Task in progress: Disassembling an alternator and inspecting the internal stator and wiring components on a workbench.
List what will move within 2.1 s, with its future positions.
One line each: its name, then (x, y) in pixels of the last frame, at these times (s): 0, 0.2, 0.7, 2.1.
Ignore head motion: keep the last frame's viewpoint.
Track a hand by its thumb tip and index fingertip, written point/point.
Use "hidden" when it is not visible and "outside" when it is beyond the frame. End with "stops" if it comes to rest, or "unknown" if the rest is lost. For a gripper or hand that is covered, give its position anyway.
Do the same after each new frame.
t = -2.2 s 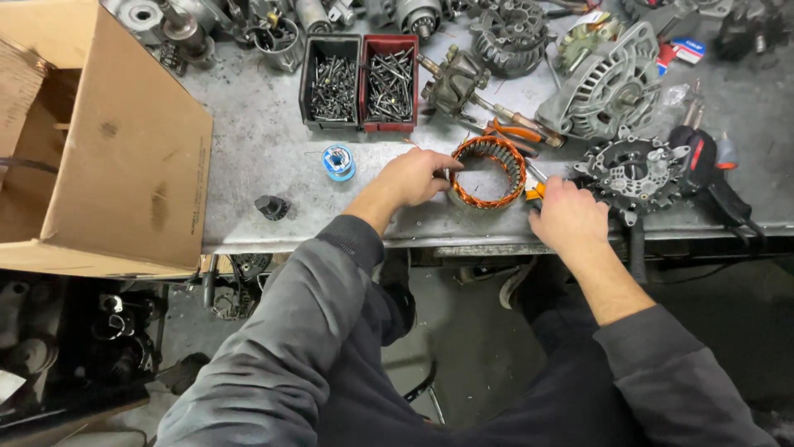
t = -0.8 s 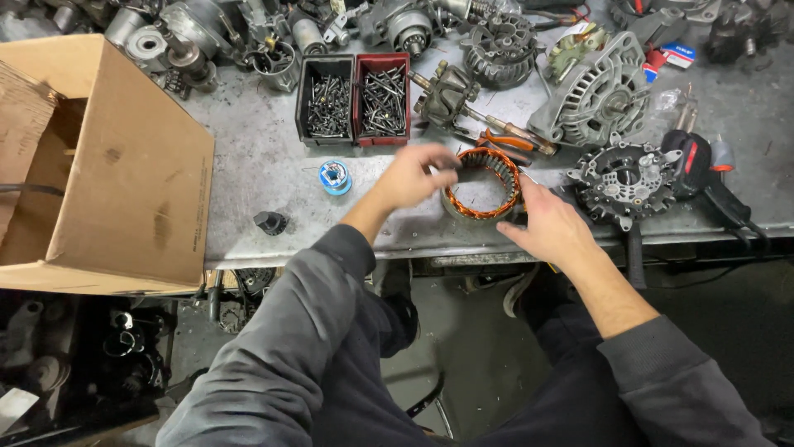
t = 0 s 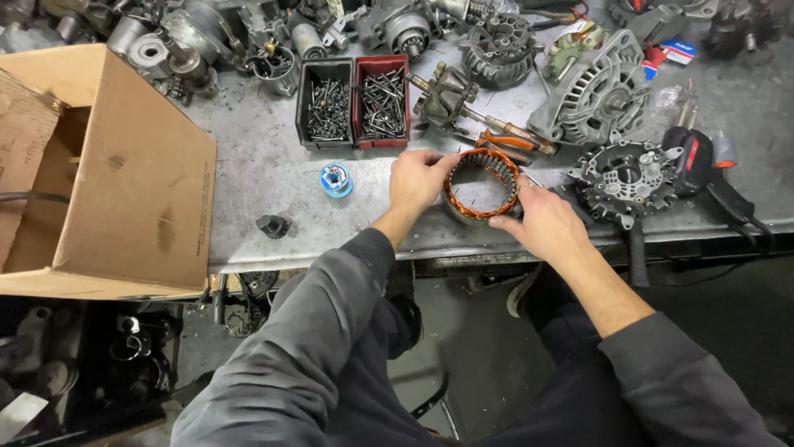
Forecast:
left hand: (455, 155)/(444, 162) (453, 153)/(444, 163) (452, 168)/(447, 155) (457, 171)/(447, 153)

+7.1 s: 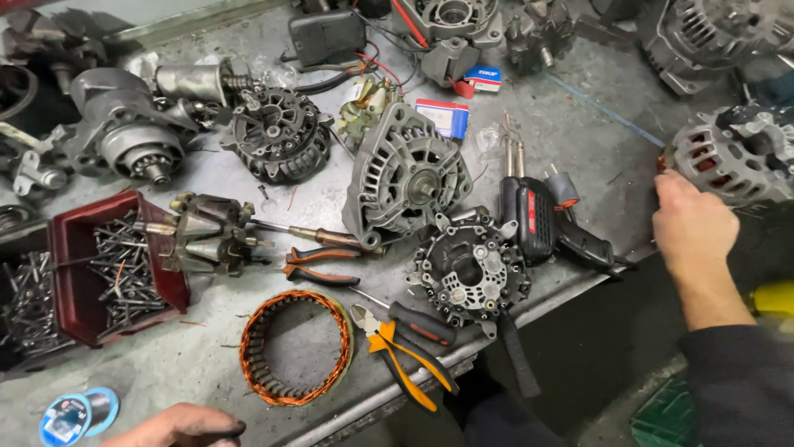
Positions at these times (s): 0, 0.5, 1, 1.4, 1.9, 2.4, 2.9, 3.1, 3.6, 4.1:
blue hacksaw blade: (604, 110) (623, 114) (637, 143) (671, 203) outside (164, 405) outside outside (235, 437) (235, 432)
right hand: (672, 200)/(664, 183) (673, 152)/(703, 135) (663, 174)/(676, 171) (713, 243)/(729, 255) outside/(733, 415) outside outside outside outside outside

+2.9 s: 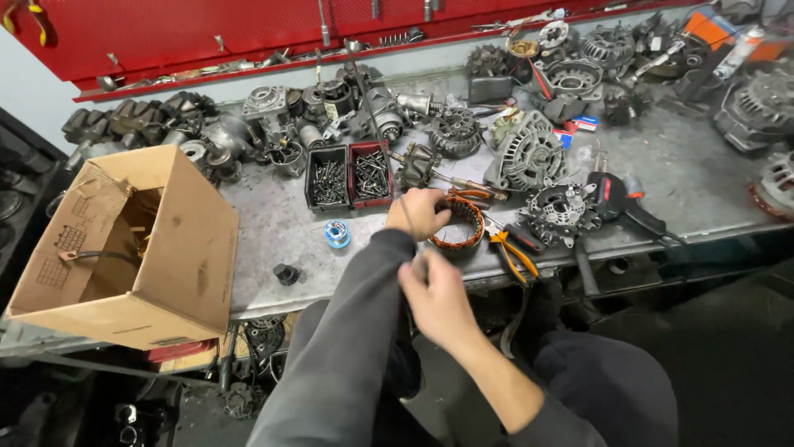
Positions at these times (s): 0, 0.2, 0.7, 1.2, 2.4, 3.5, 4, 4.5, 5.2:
blue hacksaw blade: (385, 168) (394, 199) (409, 255) (412, 249) (412, 240) stops
left hand: (450, 213)/(446, 206) (456, 230)/(451, 220) (342, 196)/(337, 198) (351, 188)/(347, 188) (448, 231)/(447, 234) (404, 195)/(394, 206) (253, 156)/(264, 179) (239, 179)/(255, 193) (426, 174)/(410, 185)
right hand: (403, 267)/(419, 279) (431, 247)/(438, 256) (422, 285)/(430, 291) (412, 288)/(426, 292) (390, 334)/(383, 329) (415, 268)/(433, 273) outside outside outside

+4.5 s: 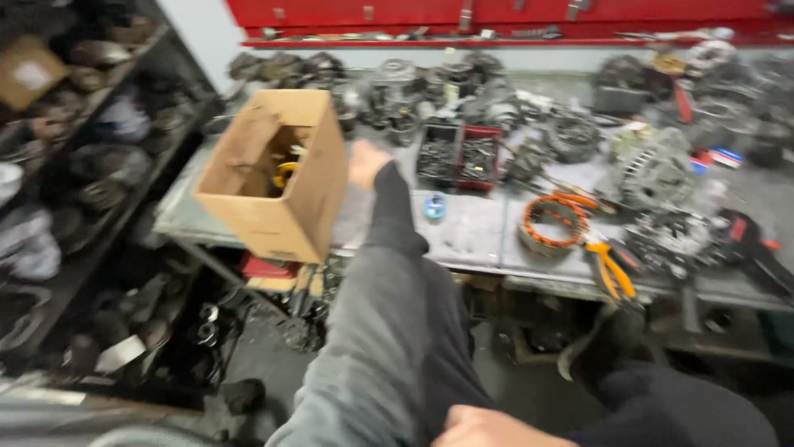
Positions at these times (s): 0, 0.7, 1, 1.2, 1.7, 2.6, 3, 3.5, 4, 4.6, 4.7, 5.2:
left hand: (371, 137)/(379, 153) (545, 161)/(525, 169) (531, 121)/(517, 144) (487, 222)/(464, 238) (626, 394)/(621, 375) (591, 340)/(592, 340) (547, 250)/(547, 257) (695, 385)/(632, 402) outside outside outside outside
right hand: outside (393, 396)/(378, 380) (397, 398)/(372, 386) (475, 359)/(489, 358) (628, 201)/(615, 215) (532, 214)/(530, 222) (583, 233)/(560, 240) outside/(758, 202) outside (613, 164)/(633, 181) (614, 165)/(633, 180) outside/(788, 199)

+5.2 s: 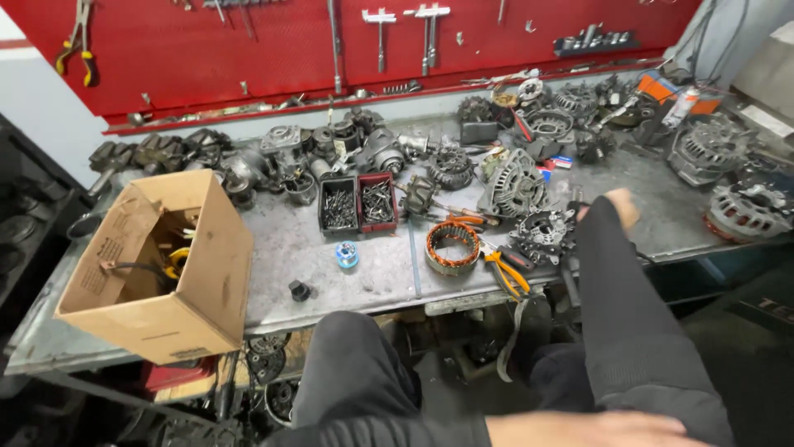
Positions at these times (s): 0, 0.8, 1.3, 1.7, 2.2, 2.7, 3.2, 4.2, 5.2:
blue hacksaw blade: (414, 258) (414, 258) (414, 258) (414, 258) (414, 258) (414, 258) (414, 258) (417, 193) (533, 219)
left hand: outside/(674, 441) outside (516, 372)/(522, 352) (459, 271)/(456, 259) (403, 238)/(399, 233) (418, 242)/(418, 236) (407, 281)/(399, 279) (394, 264)/(379, 268) (452, 276)/(445, 267)
right hand: (600, 179)/(596, 194) (549, 205)/(545, 219) (542, 305)/(539, 299) (489, 417)/(489, 384) (403, 341)/(403, 322) (355, 351)/(349, 341) (421, 349)/(411, 321) (448, 327)/(444, 295) (531, 242)/(519, 254)

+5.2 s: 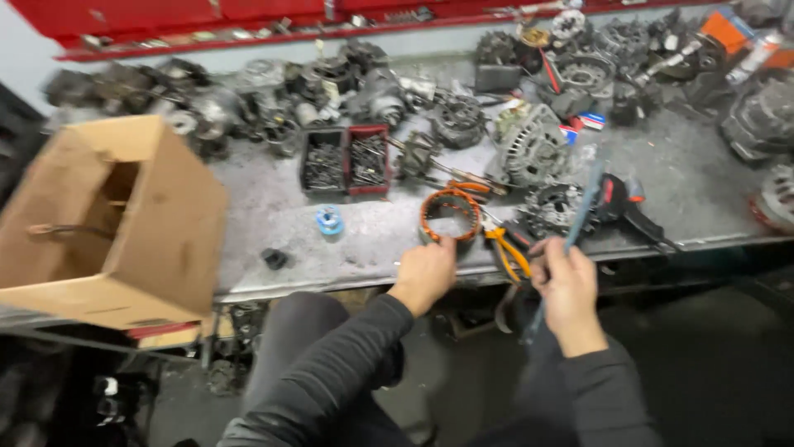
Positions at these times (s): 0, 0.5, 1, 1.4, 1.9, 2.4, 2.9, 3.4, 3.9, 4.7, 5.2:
copper-wound stator ring: (450, 220) (452, 219) (451, 296) (492, 353) (622, 406) (608, 342) (639, 361) (602, 319) (605, 320) (614, 332) (587, 308)
blue hacksaw blade: (567, 246) (585, 221) (598, 289) (611, 358) outside (601, 358) (620, 336) (639, 314) (675, 350) (689, 380) (677, 383)
left hand: (455, 265)/(448, 253) (447, 244)/(444, 242) (460, 346)/(437, 319) (474, 408)/(453, 366) (555, 417)/(577, 376) (605, 345)/(601, 312) (664, 355)/(637, 346) (625, 301)/(617, 297) (620, 288)/(611, 289) (643, 326)/(633, 323) (635, 337)/(610, 344)
right hand: (554, 240)/(537, 252) (558, 241)/(541, 252) (525, 284)/(526, 280) (569, 374)/(576, 336) (596, 423)/(645, 400) (574, 363)/(613, 342) (597, 393)/(638, 370) (569, 358)/(612, 313) (656, 381)/(626, 374) (664, 403)/(651, 394) (657, 407)/(646, 390)

